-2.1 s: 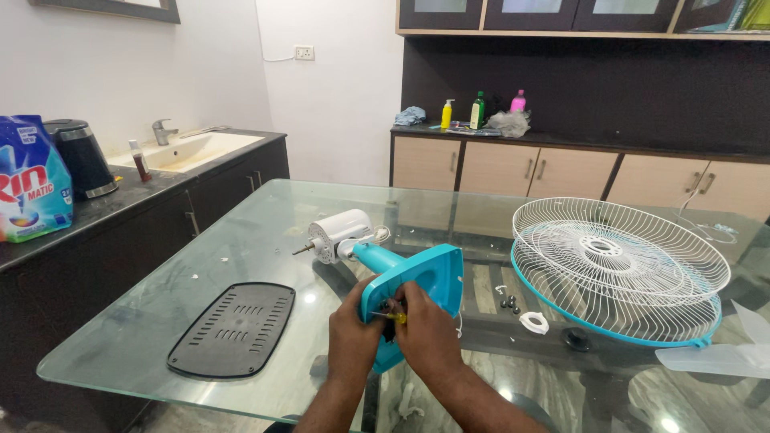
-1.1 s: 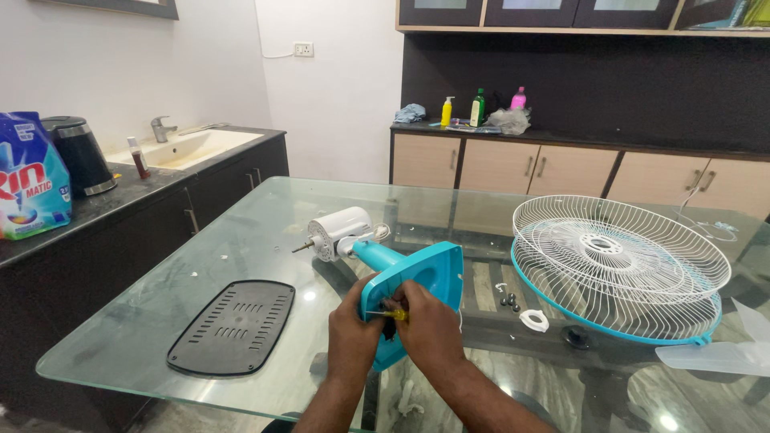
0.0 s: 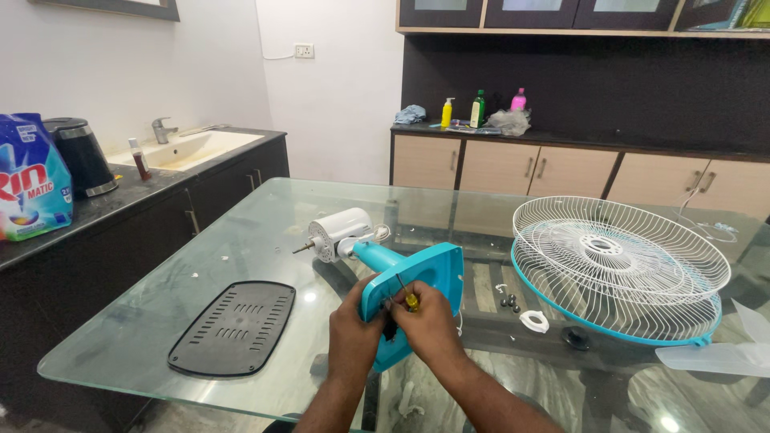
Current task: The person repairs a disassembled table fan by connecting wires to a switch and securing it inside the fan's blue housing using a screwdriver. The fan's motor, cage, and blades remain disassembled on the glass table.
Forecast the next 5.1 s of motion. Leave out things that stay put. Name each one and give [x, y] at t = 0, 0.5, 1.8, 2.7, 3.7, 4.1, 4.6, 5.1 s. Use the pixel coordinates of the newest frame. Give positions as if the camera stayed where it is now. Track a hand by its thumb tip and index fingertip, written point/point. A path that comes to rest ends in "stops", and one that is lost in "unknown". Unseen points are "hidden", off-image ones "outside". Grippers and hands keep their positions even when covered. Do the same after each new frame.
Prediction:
yellow-handled screwdriver: [410, 298] [407, 298] [398, 313] [393, 317] [401, 313] [403, 312] [400, 315] [424, 314]
right hand: [388, 303]/[399, 302] [388, 301]/[400, 302] [392, 306]/[403, 301] [390, 307]/[397, 302] [392, 305]/[403, 299] [391, 301]/[404, 303] [392, 303]/[403, 300] [408, 329]/[425, 309]

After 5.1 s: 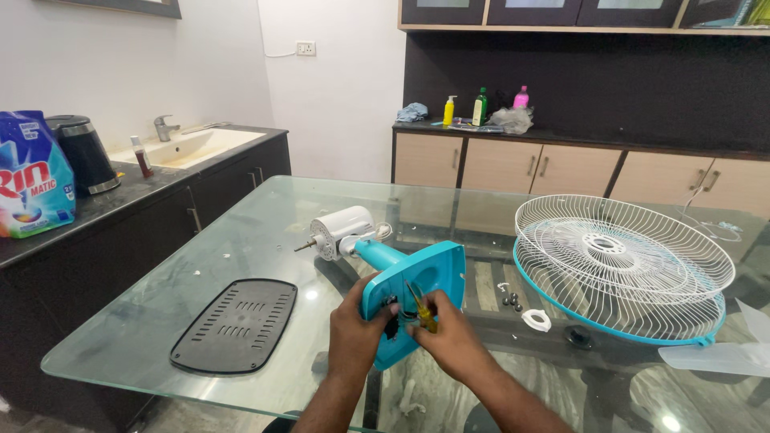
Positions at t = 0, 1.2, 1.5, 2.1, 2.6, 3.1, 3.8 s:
right hand: [407, 327]/[424, 308] [423, 329]/[424, 308] [425, 333]/[431, 310] [423, 320]/[429, 322] [424, 332]/[431, 319] [421, 325]/[429, 322] [419, 324]/[427, 316]

